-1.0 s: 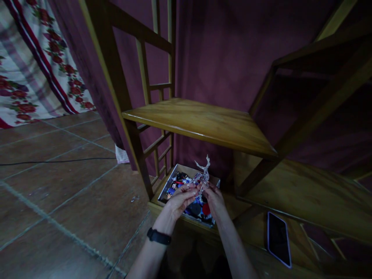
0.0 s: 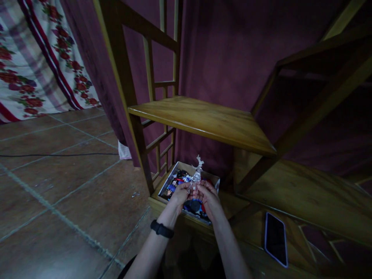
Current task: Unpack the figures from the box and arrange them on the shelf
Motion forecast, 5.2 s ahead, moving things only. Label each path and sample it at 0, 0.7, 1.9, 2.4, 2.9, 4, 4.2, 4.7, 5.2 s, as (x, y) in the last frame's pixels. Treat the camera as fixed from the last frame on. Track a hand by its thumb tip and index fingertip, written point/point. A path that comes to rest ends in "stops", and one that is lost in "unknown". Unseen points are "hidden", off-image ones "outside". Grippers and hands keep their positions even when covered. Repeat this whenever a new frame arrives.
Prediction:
right hand: (199, 186)/(199, 183) (203, 183)/(201, 182) (206, 184)/(203, 182) (203, 185)/(201, 182) (201, 185)/(199, 182) (209, 183)/(207, 179) stops

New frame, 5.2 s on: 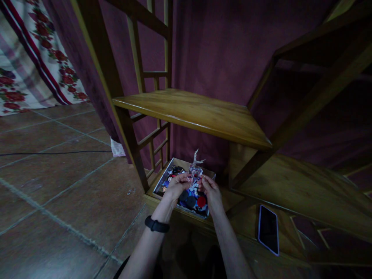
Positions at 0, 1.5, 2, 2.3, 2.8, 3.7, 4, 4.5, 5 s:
clear plastic deer figurine: (196, 172) (190, 173) (190, 173) (190, 173) (193, 174) (187, 170) stops
left hand: (194, 184)/(193, 176) (186, 176)/(186, 174) (185, 177)/(186, 175) (185, 177)/(186, 176) (189, 178)/(189, 177) (185, 177)/(186, 174) stops
right hand: (204, 179)/(201, 177) (200, 181)/(197, 177) (199, 180)/(196, 177) (198, 181)/(196, 178) (199, 179)/(198, 177) (191, 183)/(190, 179) stops

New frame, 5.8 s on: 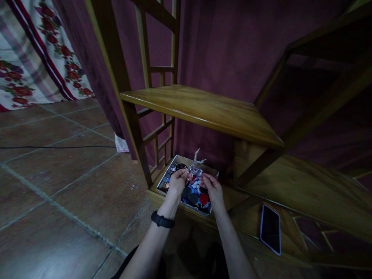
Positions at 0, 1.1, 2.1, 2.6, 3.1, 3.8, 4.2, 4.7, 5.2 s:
left hand: (190, 171)/(190, 172) (196, 178)/(196, 176) (196, 179)/(195, 178) (194, 178)/(193, 179) (193, 178)/(193, 179) (192, 176)/(191, 177) (190, 175)/(188, 176) (193, 173)/(189, 175) (195, 175)/(191, 176)
right hand: (205, 177)/(203, 174) (205, 178)/(205, 173) (205, 178)/(204, 173) (204, 178)/(203, 172) (203, 179)/(201, 174) (202, 180)/(200, 174) (198, 182)/(197, 176) (200, 180)/(197, 175) (202, 179)/(199, 175)

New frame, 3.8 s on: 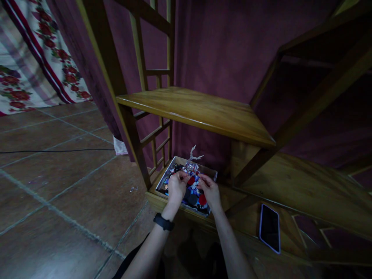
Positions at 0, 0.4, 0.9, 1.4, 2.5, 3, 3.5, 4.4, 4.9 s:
clear plastic deer figurine: (191, 167) (190, 166) (191, 166) (193, 167) (197, 172) (194, 171) (192, 168) (188, 173) (187, 173)
left hand: (190, 177)/(189, 178) (189, 176)/(187, 177) (191, 174)/(187, 176) (193, 176)/(189, 177) (197, 181)/(188, 175) (194, 179)/(189, 177) (193, 178)/(190, 177) (189, 183)/(186, 181) (188, 184)/(184, 182)
right hand: (200, 180)/(199, 175) (196, 182)/(195, 176) (198, 181)/(196, 176) (200, 179)/(198, 175) (202, 178)/(201, 174) (199, 180)/(198, 173) (199, 180)/(197, 175) (196, 185)/(192, 183) (197, 185)/(192, 181)

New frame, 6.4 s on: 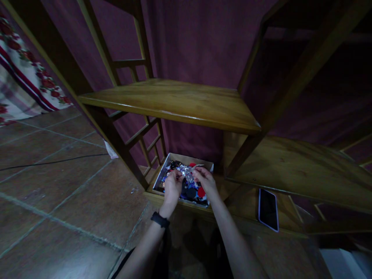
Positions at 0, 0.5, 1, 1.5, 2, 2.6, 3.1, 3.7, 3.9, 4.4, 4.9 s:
clear plastic deer figurine: (187, 172) (183, 170) (182, 171) (182, 171) (186, 170) (189, 171) (189, 173) (190, 173) (191, 174) (194, 177) (194, 178)
left hand: (183, 178)/(182, 177) (177, 172)/(179, 171) (174, 173)/(177, 171) (174, 173)/(178, 172) (179, 172)/(180, 171) (184, 177)/(185, 176) (185, 179)/(185, 177) (187, 180)/(186, 178) (190, 182)/(188, 182) (194, 187)/(192, 185) (195, 185)/(193, 184)
right hand: (195, 171)/(193, 170) (193, 176)/(192, 173) (193, 181)/(192, 176) (193, 182)/(193, 175) (199, 171)/(197, 167) stops

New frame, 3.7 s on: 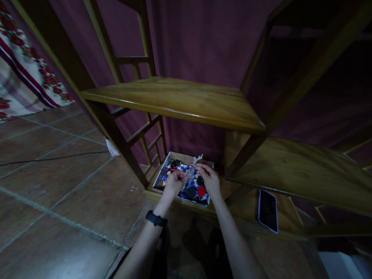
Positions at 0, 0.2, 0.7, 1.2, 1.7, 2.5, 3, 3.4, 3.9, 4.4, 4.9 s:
left hand: (188, 179)/(187, 177) (190, 181)/(188, 181) (194, 187)/(192, 184) (195, 184)/(193, 184) (193, 182)/(193, 180) (192, 181)/(188, 177) (192, 179)/(187, 177) (195, 183)/(192, 181) (195, 183)/(192, 182) stops

